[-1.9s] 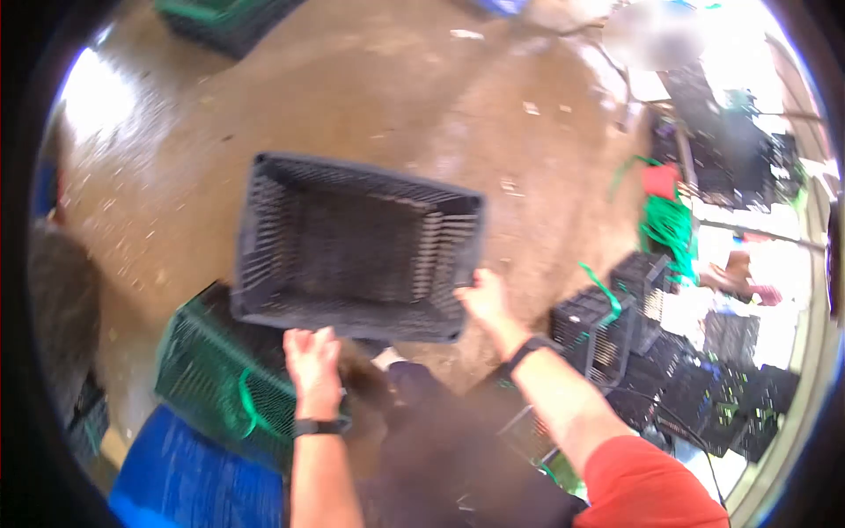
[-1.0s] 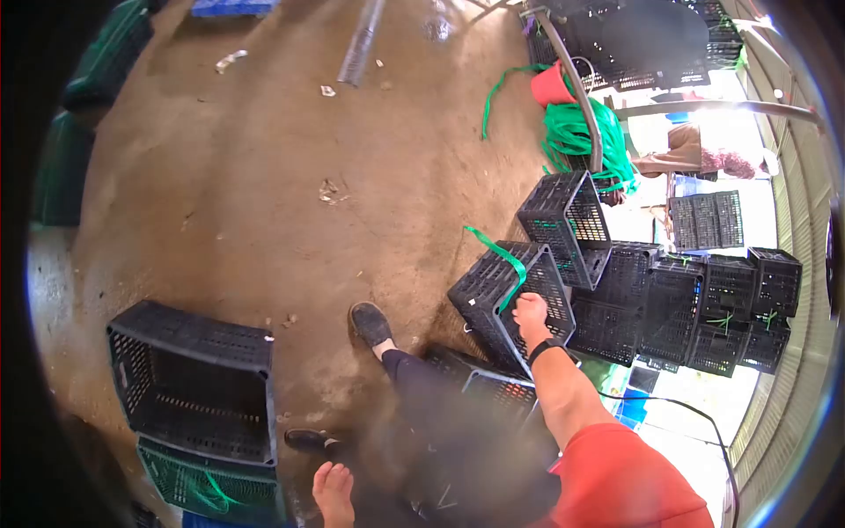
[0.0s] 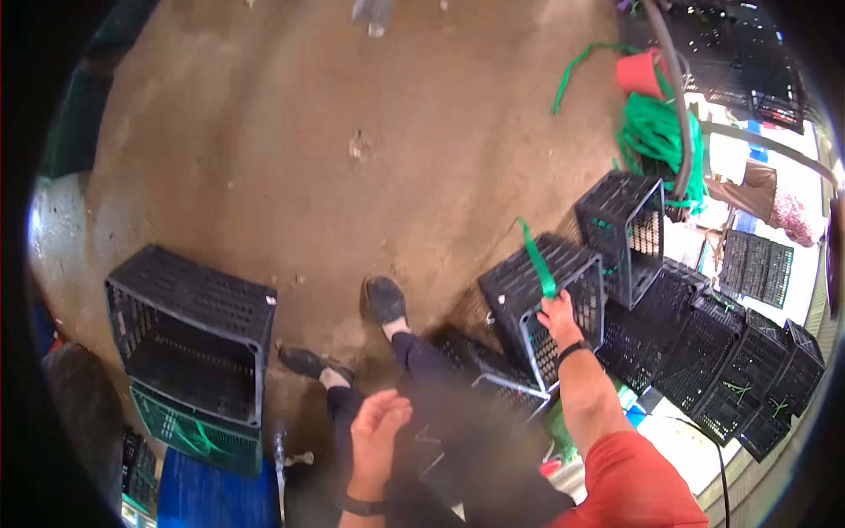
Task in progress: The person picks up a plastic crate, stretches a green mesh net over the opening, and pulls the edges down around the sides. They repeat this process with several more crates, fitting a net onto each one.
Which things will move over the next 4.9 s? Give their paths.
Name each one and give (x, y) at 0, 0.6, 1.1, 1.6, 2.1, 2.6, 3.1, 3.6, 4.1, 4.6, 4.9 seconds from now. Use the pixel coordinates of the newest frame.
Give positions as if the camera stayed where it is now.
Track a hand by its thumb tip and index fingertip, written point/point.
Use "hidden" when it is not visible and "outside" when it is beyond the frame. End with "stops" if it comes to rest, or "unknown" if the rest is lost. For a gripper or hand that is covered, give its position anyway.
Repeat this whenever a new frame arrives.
green mesh net: (541, 268) (376, 378) (306, 497) (190, 451) (182, 482) (192, 468) (173, 489) (191, 487) (191, 482) (178, 466) (174, 471)
left hand: (399, 413)/(395, 395) (457, 437)/(443, 411) (282, 480)/(280, 467) (243, 498)/(208, 481) (247, 501)/(243, 495) (201, 499)/(199, 503) (176, 480)/(178, 480) (189, 469)/(176, 459) (227, 492)/(228, 483) (204, 470)/(200, 469) (192, 492)/(186, 489)
right hand: (540, 300)/(553, 290) (418, 443)/(409, 425) (428, 452)/(414, 445) (312, 491)/(310, 480) (234, 513)/(219, 491) (218, 365)/(216, 355) (252, 484)/(235, 459) (204, 483)/(212, 479) (199, 477)/(209, 471) (176, 450)/(184, 455) (151, 386)/(151, 396)

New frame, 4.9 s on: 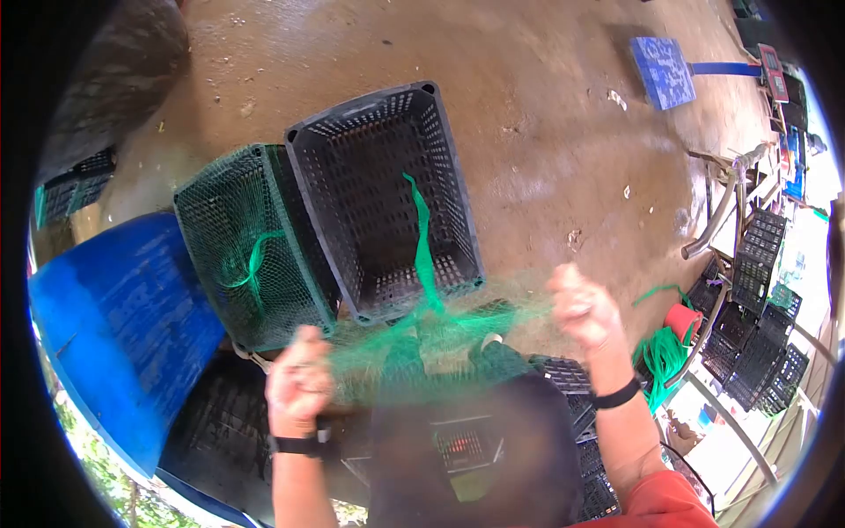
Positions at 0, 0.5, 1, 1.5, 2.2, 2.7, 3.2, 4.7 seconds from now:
black plastic crate: (383, 202) (383, 202) (413, 186) (408, 178) (408, 178) (408, 178) (408, 178) (401, 205)
green mesh net: (433, 321) (396, 204) (421, 202) (428, 141) (405, 119) (401, 137) (406, 153) (402, 211)
left hand: (304, 342)/(306, 333) (323, 255)/(314, 248) (352, 236)/(340, 235) (306, 171)/(309, 168) (299, 100)/(298, 100) (311, 168)/(316, 175) (349, 211)/(348, 211) (351, 295)/(351, 298)
right hand: (573, 268)/(573, 274) (459, 149)/(472, 151) (478, 154)/(488, 149) (508, 101)/(508, 113) (482, 79)/(483, 89) (498, 141)/(495, 149) (514, 183)/(503, 187) (466, 246)/(479, 227)

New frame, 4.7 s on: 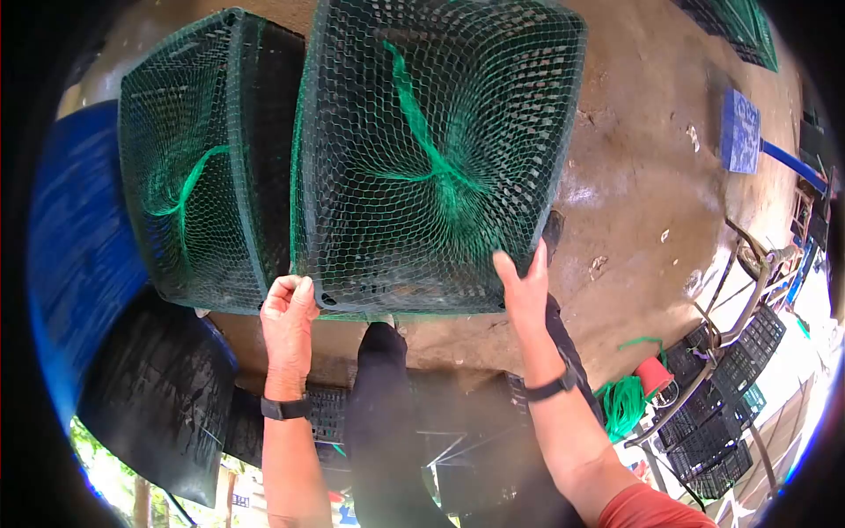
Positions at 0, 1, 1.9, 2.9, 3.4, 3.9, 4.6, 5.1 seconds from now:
black plastic crate: (429, 158) (400, 154) (238, 251) stops
green mesh net: (438, 172) (396, 197) (485, 223) hidden hidden hidden hidden hidden
green mesh net: (643, 341) (643, 341) (643, 341) (643, 341) (643, 341) (616, 373) (546, 504) outside
left hand: (308, 281)/(307, 285) (312, 278)/(310, 274) (432, 385)/(430, 374) (624, 408)/(623, 406) (616, 364)/(617, 360) (608, 390)/(608, 388) (646, 463)/(647, 460) (655, 470)/(655, 467)
right hand: (505, 254)/(528, 229) (502, 237)/(519, 225) (545, 361)/(552, 343) (533, 470)/(532, 464) (557, 460)/(555, 460) (560, 454)/(556, 452) outside/(517, 526) outside

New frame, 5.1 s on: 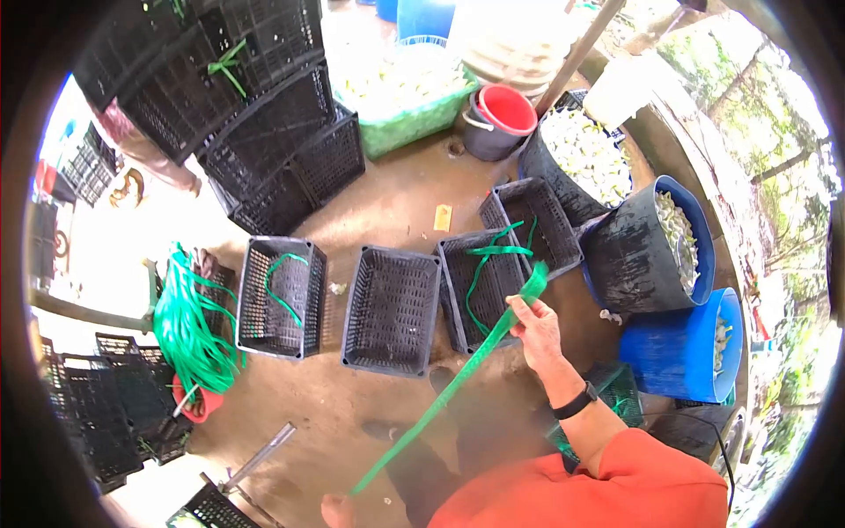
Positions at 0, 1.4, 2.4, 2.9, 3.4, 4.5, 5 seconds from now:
green mesh net: (462, 376) (382, 452) (399, 473) (409, 483) (423, 471) (390, 427) (373, 423)
left hand: (345, 497)/(342, 495) (316, 515)/(315, 506) (338, 509)/(333, 498) (385, 497)/(375, 484) (423, 494)/(419, 481) (349, 472)/(363, 473) (346, 470)/(349, 477)
right hand: (519, 300)/(514, 301) (397, 447)/(395, 449) (413, 405)/(390, 376) (425, 503)/(416, 503) (398, 445)/(396, 443) (417, 420)/(419, 427) (443, 480)/(401, 428)

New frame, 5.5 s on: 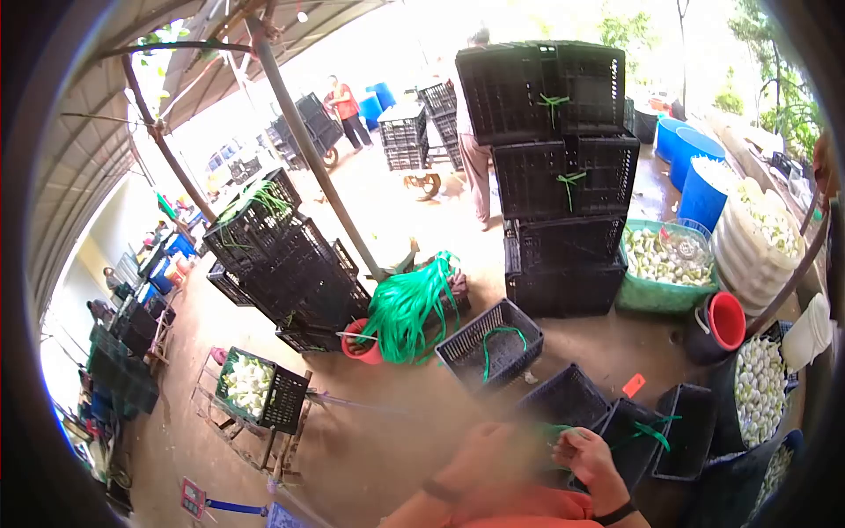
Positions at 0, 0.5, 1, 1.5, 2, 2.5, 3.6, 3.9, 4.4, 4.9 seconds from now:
black plastic crate: (561, 409) (561, 409) (561, 409) (561, 409) (561, 409) (561, 409) (561, 409) (561, 409) (561, 409) (549, 426)
green mesh net: (544, 442) (582, 429) (561, 407) (571, 382) (589, 391) (580, 389) (564, 388) (559, 394) (554, 408) (546, 428)
left hand: (512, 428)/(511, 429) (379, 404)/(379, 411) (474, 364)/(469, 367) (552, 338)/(550, 342) (573, 356)/(571, 357) (558, 355)/(554, 360) (520, 382)/(516, 383) (511, 378)/(513, 381) (508, 399)/(511, 402) (509, 426)/(506, 417)
right hand: (569, 433)/(564, 437) (703, 397)/(706, 408) (640, 425)/(634, 428) (616, 413)/(610, 417) (619, 406)/(617, 410) (609, 403)/(609, 404) (591, 417)/(589, 419) (590, 422)/(585, 424) (563, 438)/(561, 437) (541, 462)/(545, 465)

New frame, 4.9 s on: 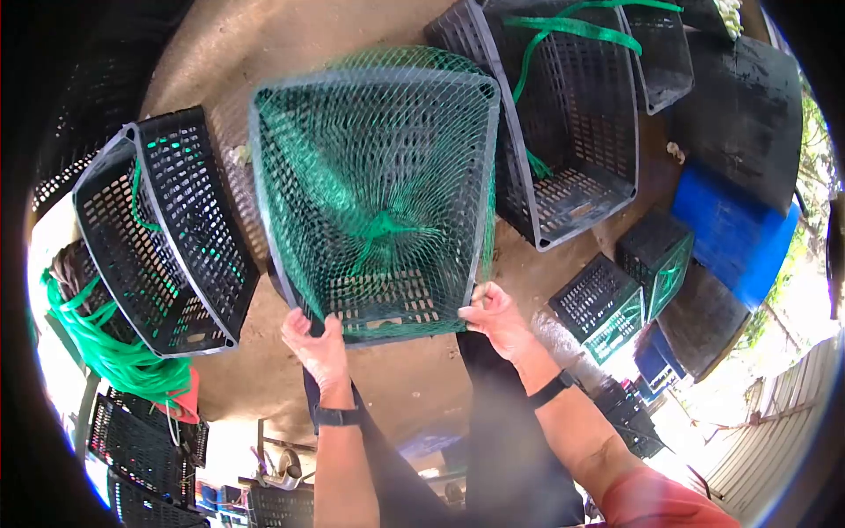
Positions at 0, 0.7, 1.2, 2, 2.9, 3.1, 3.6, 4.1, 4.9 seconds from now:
black plastic crate: (376, 205) (378, 216) (369, 204) (367, 205) (357, 196) (356, 193) (354, 195) (357, 190) hidden
green mesh net: (380, 224) (376, 259) (374, 251) (373, 255) (367, 254) (369, 250) (376, 256) (377, 250) hidden
left hand: (332, 319)/(306, 315) (314, 347)/(301, 327) (328, 353)/(328, 353) (330, 354)/(321, 354) (346, 332)/(356, 331) (344, 333)/(354, 330) (345, 333)/(352, 329) (341, 339)/(346, 338) unknown
right hand: (468, 310)/(481, 302) (453, 340)/(455, 330) (464, 323)/(474, 306) (457, 319)/(461, 306) (510, 285)/(511, 285) (481, 288)/(477, 277) (478, 263)/(479, 262) (461, 265)/(470, 237) unknown

